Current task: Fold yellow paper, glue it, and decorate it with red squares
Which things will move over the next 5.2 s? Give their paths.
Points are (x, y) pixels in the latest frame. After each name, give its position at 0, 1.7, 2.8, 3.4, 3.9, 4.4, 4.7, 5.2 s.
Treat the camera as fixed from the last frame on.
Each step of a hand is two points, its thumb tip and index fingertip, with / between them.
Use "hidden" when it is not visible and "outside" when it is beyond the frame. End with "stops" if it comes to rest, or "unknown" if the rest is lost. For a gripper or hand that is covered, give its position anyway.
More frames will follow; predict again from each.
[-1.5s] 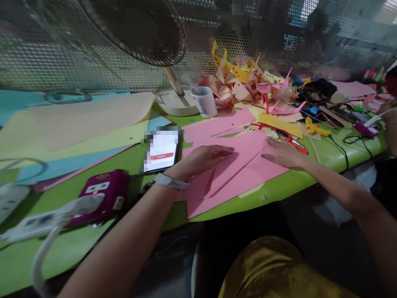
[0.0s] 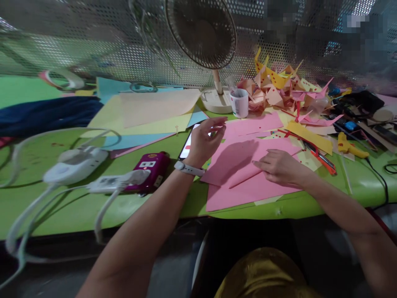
folded pink paper sheet: (242, 163) (267, 165) (248, 152) (248, 151) (252, 154) (257, 163) (259, 165) (256, 158)
left hand: (225, 127)/(227, 120) (236, 141)/(239, 135) (244, 143)/(239, 143) (238, 136)/(231, 136) (241, 139)/(235, 141) (243, 148)/(235, 144) (244, 153)/(248, 148) (237, 159)/(249, 154)
right hand: (264, 170)/(254, 165) (285, 135)/(272, 130) (267, 146)/(273, 149) (281, 149)/(281, 144) (292, 141)/(280, 115) (283, 162)/(269, 165) (286, 165)/(271, 166) (286, 160)/(275, 156)

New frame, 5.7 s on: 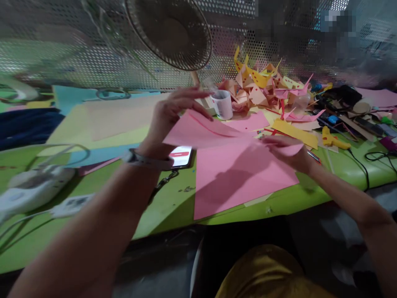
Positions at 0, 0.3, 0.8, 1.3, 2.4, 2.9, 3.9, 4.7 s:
folded pink paper sheet: (220, 137) (227, 128) (241, 181) (239, 180) (234, 162) (239, 156) (242, 156) (244, 156)
left hand: (213, 113)/(211, 119) (217, 86)/(222, 103) (262, 151)/(263, 154) (248, 169)/(256, 152) (223, 158)/(235, 144) (223, 160)/(236, 144) (233, 173)/(242, 149) (240, 193)/(250, 165)
right hand: (268, 152)/(260, 141) (258, 176)/(245, 164) (264, 224)/(244, 217) (275, 183)/(267, 183) (255, 159)/(257, 159) (259, 155)/(276, 160) (259, 156)/(269, 158) (259, 156)/(267, 157)

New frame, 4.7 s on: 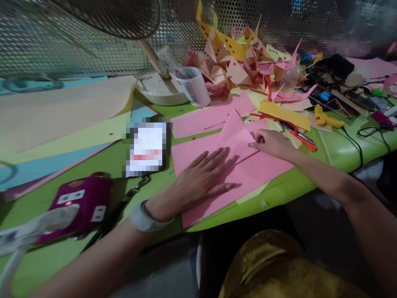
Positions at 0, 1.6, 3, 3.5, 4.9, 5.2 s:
right hand: (249, 145)/(258, 145) (250, 145)/(259, 144) (251, 186)/(243, 151) (250, 174)/(245, 150) (251, 161)/(255, 150) (243, 162)/(254, 157)

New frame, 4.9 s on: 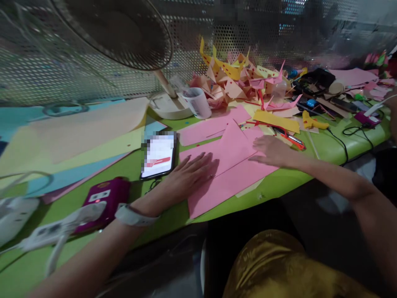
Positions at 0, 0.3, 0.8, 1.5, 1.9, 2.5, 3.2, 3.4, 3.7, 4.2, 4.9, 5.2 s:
orange and black utility knife: (293, 142) (293, 142) (293, 142) (293, 142) (293, 142) (288, 135) (266, 130) (261, 133) (260, 137) (261, 132) (267, 145) (267, 148)
narrow red paper strip: hidden hidden hidden hidden hidden hidden hidden (258, 132) (258, 132) (269, 129) (260, 143) (259, 143)
left hand: (209, 176)/(217, 163) (235, 163)/(226, 170) (250, 164)/(237, 172) (214, 183)/(191, 195) (196, 173)/(185, 185) (230, 170)/(233, 152) (232, 171)/(235, 149) (233, 174)/(235, 151) (233, 176)/(236, 152) (235, 177)/(240, 154) stops
right hand: (247, 162)/(251, 152) (240, 164)/(250, 159) (242, 168)/(252, 157) (253, 157)/(262, 150) (271, 134)/(277, 136) (295, 142)/(293, 136) (274, 128)/(281, 134) (265, 132)/(271, 132) (264, 137)/(270, 137) (264, 135)/(270, 133) (267, 146)/(274, 144) (268, 152)/(268, 146)

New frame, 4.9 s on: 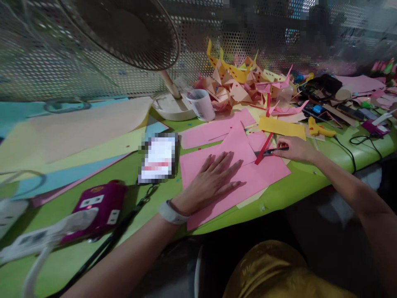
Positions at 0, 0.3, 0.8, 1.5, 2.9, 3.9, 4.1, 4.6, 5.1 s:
orange and black utility knife: (272, 151) (271, 154) (277, 154) (277, 154) (271, 157) (262, 161) (267, 159) (254, 163) (259, 160)
left hand: (237, 185)/(243, 161) (235, 184)/(243, 162) (235, 184)/(243, 163) (236, 185)/(243, 163) (236, 186)/(243, 162) (240, 186)/(239, 155) (239, 186)/(238, 155) (239, 186)/(238, 155) (242, 180)/(242, 153)
right hand: (272, 152)/(278, 150) (272, 159)/(272, 153) (270, 142)/(263, 141) (283, 110)/(282, 114) (276, 159)/(268, 155) (271, 164)/(263, 160) (274, 162)/(266, 157) (260, 166)/(253, 163) (263, 163)/(257, 160)

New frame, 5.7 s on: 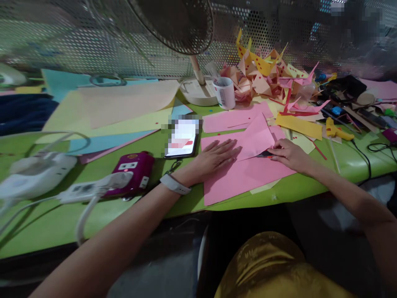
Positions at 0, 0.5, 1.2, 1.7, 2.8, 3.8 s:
orange and black utility knife: (266, 154) (261, 156) (256, 159) (251, 159) (236, 169) hidden
left hand: (231, 159)/(241, 148) (229, 159)/(241, 148) (231, 159)/(241, 147) (223, 156)/(236, 150) (227, 155)/(234, 145) (228, 159)/(230, 148)
right hand: (271, 157)/(264, 152) (267, 160)/(261, 155) (263, 163)/(257, 159) (258, 163)/(254, 158) (251, 171)/(243, 166) (262, 149)/(261, 115)

